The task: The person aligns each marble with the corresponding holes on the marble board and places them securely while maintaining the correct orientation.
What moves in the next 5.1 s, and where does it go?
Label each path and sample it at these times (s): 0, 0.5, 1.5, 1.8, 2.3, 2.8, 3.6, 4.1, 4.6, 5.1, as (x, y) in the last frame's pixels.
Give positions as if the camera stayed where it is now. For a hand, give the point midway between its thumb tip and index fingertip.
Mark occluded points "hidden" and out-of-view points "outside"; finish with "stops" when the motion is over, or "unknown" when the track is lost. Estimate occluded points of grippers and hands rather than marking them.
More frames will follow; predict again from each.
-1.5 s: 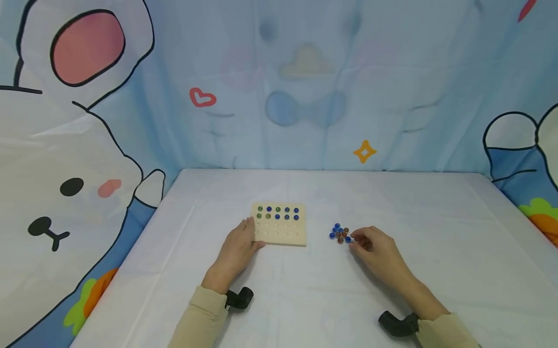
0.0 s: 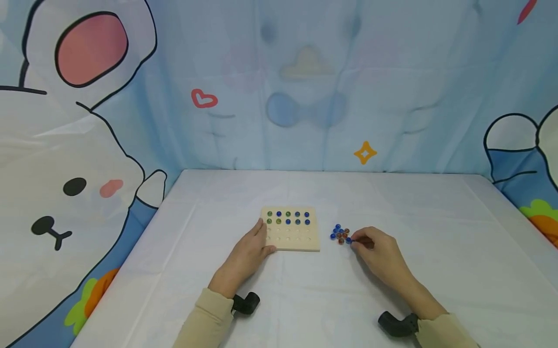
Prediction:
blue glass marble: hidden (340, 234) (318, 226) (310, 224) (294, 226) (282, 227) (271, 226) stops
right hand: (366, 240) (357, 233) (332, 222) (325, 219) (309, 223) (297, 224) (286, 224) (284, 225) (283, 226) (290, 221)

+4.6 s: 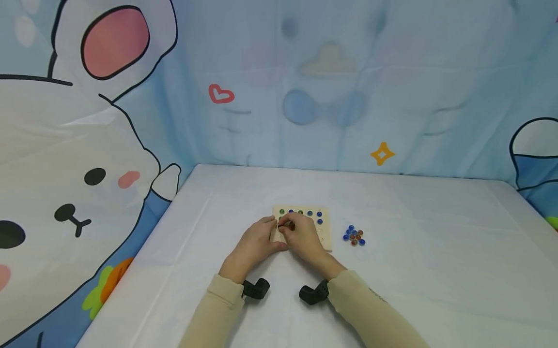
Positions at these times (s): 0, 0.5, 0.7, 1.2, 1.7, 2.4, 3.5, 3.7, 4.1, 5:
amber glass marble: (360, 232) (360, 232) (360, 232) (360, 232) (360, 232) (360, 232) (360, 232) (360, 232) (359, 230) (355, 222)
right hand: (295, 225) (302, 220) (308, 217) (333, 215) (366, 214) (379, 223) (373, 226) (373, 226) (373, 224) (367, 218)

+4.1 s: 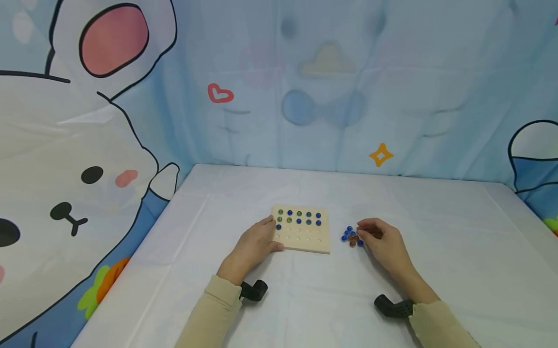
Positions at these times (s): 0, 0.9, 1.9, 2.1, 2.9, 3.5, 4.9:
amber glass marble: (358, 231) (354, 223) (330, 223) (327, 225) (302, 225) (292, 226) (288, 227)
right hand: (372, 225) (366, 219) (344, 220) (340, 221) (315, 221) (305, 221) (302, 225)

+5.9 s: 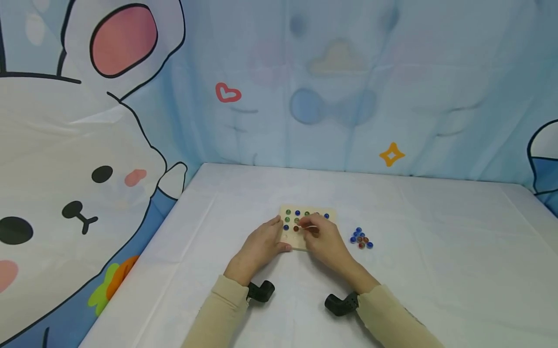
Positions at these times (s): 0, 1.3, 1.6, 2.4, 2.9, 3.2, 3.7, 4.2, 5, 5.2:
blue glass marble: (370, 246) (370, 246) (370, 246) (370, 246) (370, 246) (370, 246) (370, 243) (372, 239) (375, 233) (373, 232)
right hand: (316, 227) (357, 227) (368, 228) (380, 228) (383, 230) (381, 232) (380, 238) (383, 231) stops

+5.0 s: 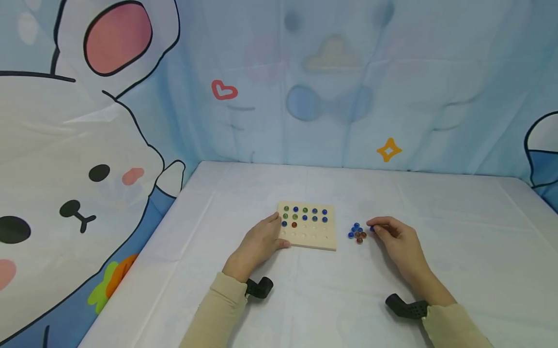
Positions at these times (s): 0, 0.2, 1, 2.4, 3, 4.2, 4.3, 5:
blue glass marble: (372, 228) (371, 227) (361, 221) (326, 220) (312, 221) (304, 225) stops
right hand: (383, 224) (383, 223) (373, 217) (339, 218) (326, 217) (317, 222) stops

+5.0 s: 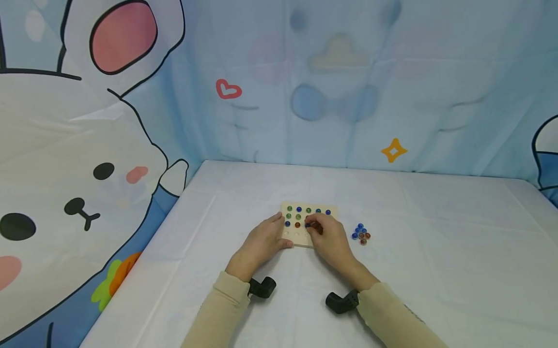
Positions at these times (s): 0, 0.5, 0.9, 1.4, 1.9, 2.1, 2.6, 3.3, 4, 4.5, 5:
right hand: (321, 223) (322, 224) (323, 223) (327, 220) (341, 217) (346, 217) (362, 217) (383, 221) (381, 226) (381, 230) (380, 231)

